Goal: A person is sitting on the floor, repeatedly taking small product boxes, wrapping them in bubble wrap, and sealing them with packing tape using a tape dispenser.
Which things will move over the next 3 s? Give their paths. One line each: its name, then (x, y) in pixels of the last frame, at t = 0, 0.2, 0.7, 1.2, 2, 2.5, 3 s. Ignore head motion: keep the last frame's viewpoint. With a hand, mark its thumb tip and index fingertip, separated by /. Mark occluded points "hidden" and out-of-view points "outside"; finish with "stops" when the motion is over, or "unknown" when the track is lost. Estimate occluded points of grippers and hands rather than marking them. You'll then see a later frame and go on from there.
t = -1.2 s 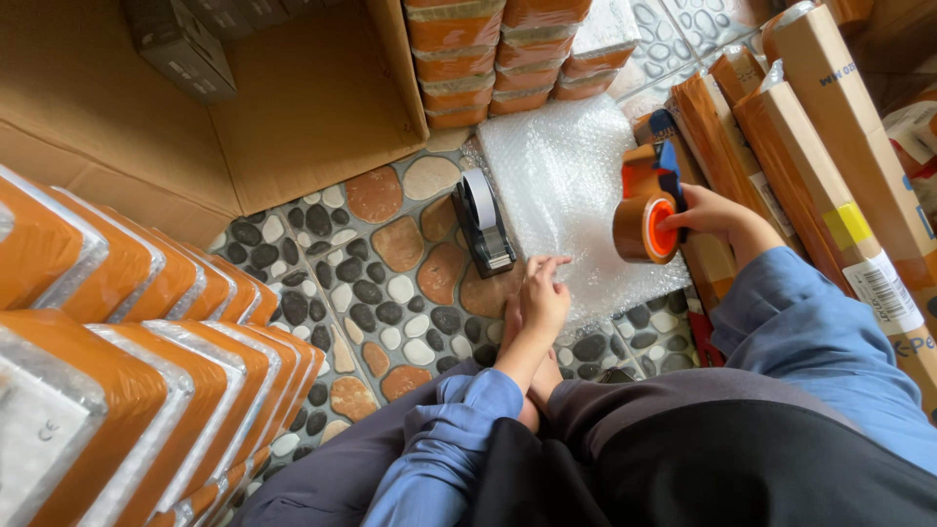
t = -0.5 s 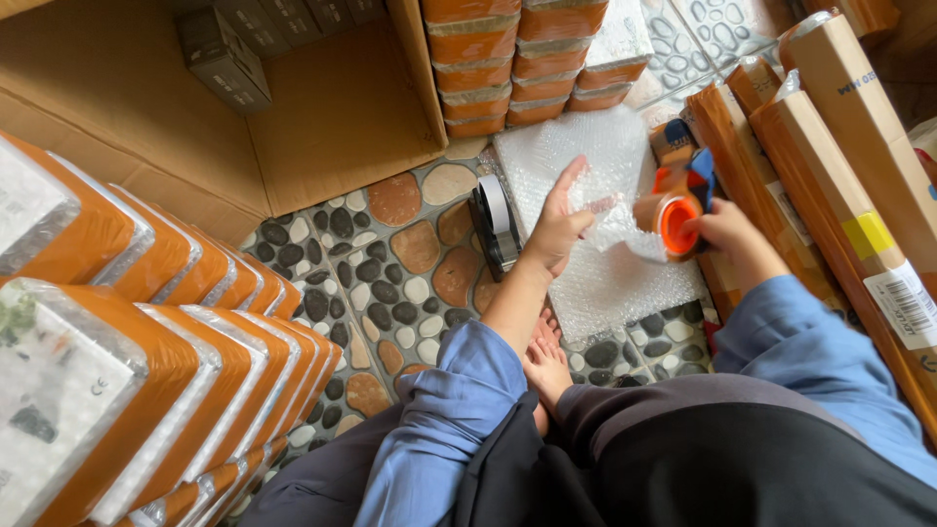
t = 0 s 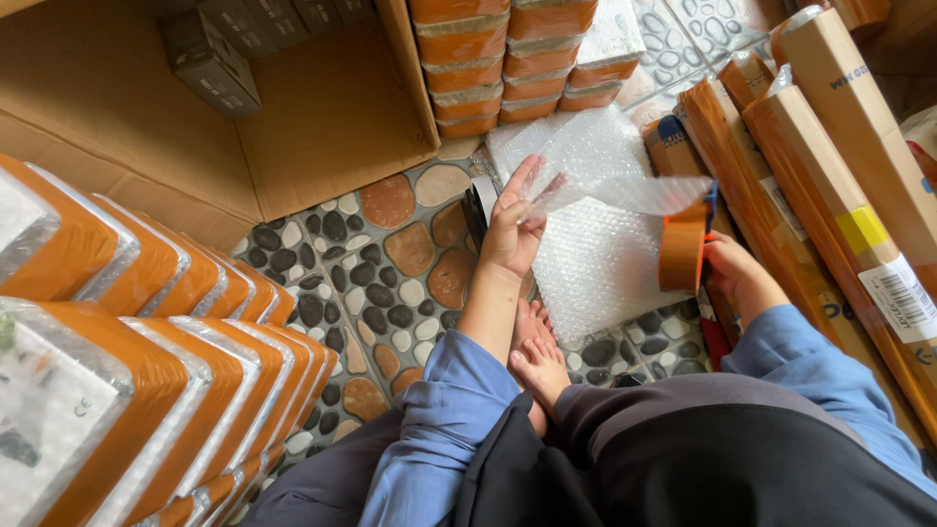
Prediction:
orange and blue tape dispenser with brown tape: (687, 243) (653, 254) (634, 254) stops
clear bubble wrap sheet: (600, 179) (613, 175) (589, 202) (569, 213) (570, 217) (467, 243) (408, 289)
left hand: (539, 219)/(534, 165) (535, 209)/(544, 177) (574, 249)/(556, 211) (580, 246)/(554, 201) (596, 272)/(583, 200) (402, 347)/(337, 298) (360, 348)/(289, 305)
right hand: (687, 261)/(682, 242) (661, 272)/(677, 260) (612, 99)/(606, 94) (571, 113)/(586, 102) (596, 110)/(592, 103) (532, 236)/(510, 211) (441, 261)/(452, 207)

